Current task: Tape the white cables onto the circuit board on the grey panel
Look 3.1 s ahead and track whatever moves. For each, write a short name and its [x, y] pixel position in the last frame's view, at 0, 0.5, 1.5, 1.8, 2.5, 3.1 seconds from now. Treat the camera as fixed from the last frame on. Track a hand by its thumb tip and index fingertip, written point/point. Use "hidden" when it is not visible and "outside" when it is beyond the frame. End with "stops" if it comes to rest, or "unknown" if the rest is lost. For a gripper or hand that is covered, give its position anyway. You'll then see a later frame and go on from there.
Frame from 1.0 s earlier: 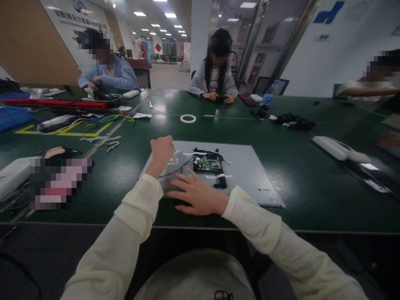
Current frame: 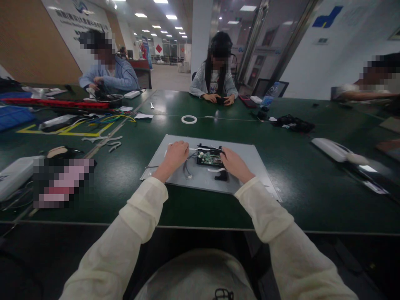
grey flat panel: [210, 165] [210, 165] [210, 165] [210, 165] [215, 164] [263, 161]
circuit board on black bracket with cables: [210, 157] [208, 158] [218, 162] [218, 162] [212, 156] [212, 156]
left hand: [187, 149]/[187, 150] [199, 150]/[199, 149] [220, 151]/[218, 152] [218, 150]/[215, 147] [171, 138]/[170, 133] [175, 141]/[175, 135]
right hand: [221, 153]/[219, 148] [216, 157]/[218, 150] [226, 169]/[227, 159] [228, 171]/[230, 161] [216, 187]/[210, 170] [239, 161]/[243, 155]

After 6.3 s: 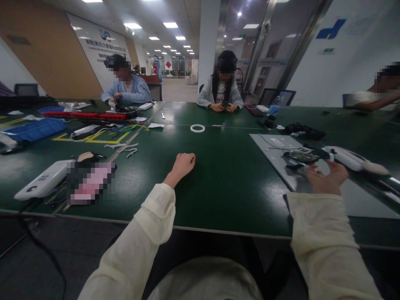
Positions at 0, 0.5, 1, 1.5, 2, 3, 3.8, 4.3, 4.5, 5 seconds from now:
grey flat panel: [311, 172] [311, 172] [311, 172] [311, 172] [311, 172] [311, 172] [309, 173] [307, 176] [306, 176] [304, 176]
circuit board on black bracket with cables: [303, 156] [289, 156] [241, 156] [213, 164] stops
left hand: [193, 160]/[195, 162] [194, 160]/[195, 163] [192, 154]/[195, 153] [206, 164]/[209, 159] [207, 169]/[210, 165] [207, 172]/[211, 163] stops
right hand: [324, 165]/[320, 161] [299, 159]/[302, 155] [251, 156]/[250, 150] [221, 162]/[218, 156] [253, 157]/[256, 150] [259, 160]/[261, 159] [255, 158]/[258, 153] [260, 157]/[266, 153] [258, 159]/[263, 159] [250, 160]/[257, 159]

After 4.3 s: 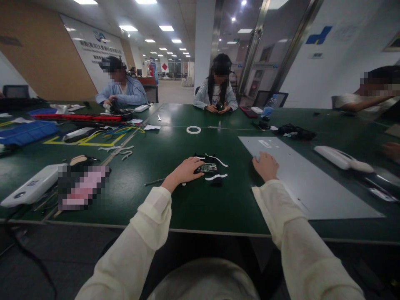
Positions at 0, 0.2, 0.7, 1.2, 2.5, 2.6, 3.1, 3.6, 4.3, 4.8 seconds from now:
grey flat panel: [298, 175] [298, 175] [295, 176] [294, 176] [290, 177] [288, 177] [279, 176] [277, 175] [260, 176] [260, 175]
circuit board on black bracket with cables: [209, 168] [209, 168] [209, 168] [209, 168] [209, 168] [209, 168] [209, 168] [208, 168] [205, 157] [205, 158]
left hand: [203, 174]/[206, 165] [203, 174]/[206, 165] [204, 174]/[206, 164] [204, 175]/[206, 164] [204, 175]/[206, 164] [204, 175]/[206, 164] [205, 175]/[206, 164] [204, 175]/[204, 163] [200, 168]/[198, 156] [200, 168]/[198, 155]
right hand: [255, 158]/[260, 153] [252, 160]/[257, 160] [245, 161]/[252, 160] [250, 158]/[256, 158] [238, 163]/[245, 160] [236, 164]/[244, 159] [232, 166]/[238, 154] [243, 165]/[249, 161] [229, 173]/[232, 165] [223, 173]/[219, 172]

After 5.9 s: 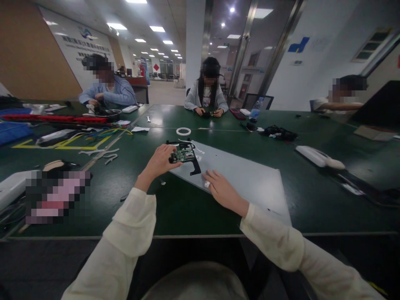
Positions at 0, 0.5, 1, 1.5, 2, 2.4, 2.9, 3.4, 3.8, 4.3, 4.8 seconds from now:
grey flat panel: [231, 180] [218, 188] [210, 188] [211, 187] [201, 178] [197, 180] stops
circuit board on black bracket with cables: [184, 154] [193, 162] [194, 167] [197, 170] [202, 170] stops
white tape strip: [207, 183] [196, 202] [205, 196] [261, 180] [247, 166] [249, 151] [221, 146] [219, 149] [219, 148] [221, 149] [203, 167]
left hand: [180, 164]/[177, 152] [189, 171]/[187, 160] [190, 176]/[189, 164] [193, 179]/[192, 168] [199, 180]/[200, 165] [180, 186]/[178, 167] [180, 192]/[176, 172] [187, 178]/[185, 152] [190, 178]/[188, 151] [190, 173]/[187, 150] [204, 162]/[203, 174]
right hand: [207, 184]/[203, 176] [197, 199]/[187, 192] [201, 197]/[189, 195] [255, 182]/[250, 175] [242, 169]/[236, 163] [244, 159]/[236, 158] [217, 152]/[212, 153] [216, 152]/[210, 152] [215, 153]/[209, 154] [218, 152]/[213, 151] [208, 168]/[205, 168]

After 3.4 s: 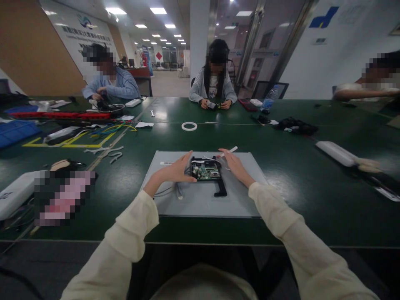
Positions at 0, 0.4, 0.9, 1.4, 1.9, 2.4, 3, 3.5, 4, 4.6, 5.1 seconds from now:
white tape strip: [232, 150] [232, 150] [235, 150] [213, 172] [220, 177] [225, 183] [225, 185] [224, 183] [220, 187] stops
left hand: [195, 180]/[192, 151] [198, 180]/[194, 149] [197, 175]/[193, 149] [214, 164]/[212, 177] [216, 173]/[213, 181] [220, 180]/[215, 186] [219, 183]/[213, 188] [210, 184]/[204, 186] [208, 185]/[205, 188] [194, 159]/[193, 159] [196, 161]/[194, 162]
right hand: [226, 151]/[219, 150] [226, 152]/[218, 152] [228, 151]/[222, 149] [218, 169]/[214, 169] [223, 172]/[223, 177] [227, 177]/[231, 185] [228, 180]/[234, 185] [238, 181]/[238, 178] [212, 161]/[210, 155] [210, 152]/[206, 154] [205, 157]/[203, 157]

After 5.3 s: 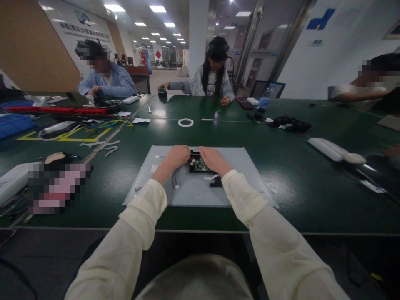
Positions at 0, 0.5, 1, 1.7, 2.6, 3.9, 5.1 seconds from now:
white tape strip: [195, 152] [195, 153] [196, 149] [194, 144] [194, 152] [193, 155] [193, 156]
left hand: [190, 154]/[187, 156] [192, 157]/[193, 154] [191, 153]/[191, 154] [187, 147]/[190, 146] [191, 153]/[190, 156] [188, 155]/[184, 157] [184, 156]/[177, 157]

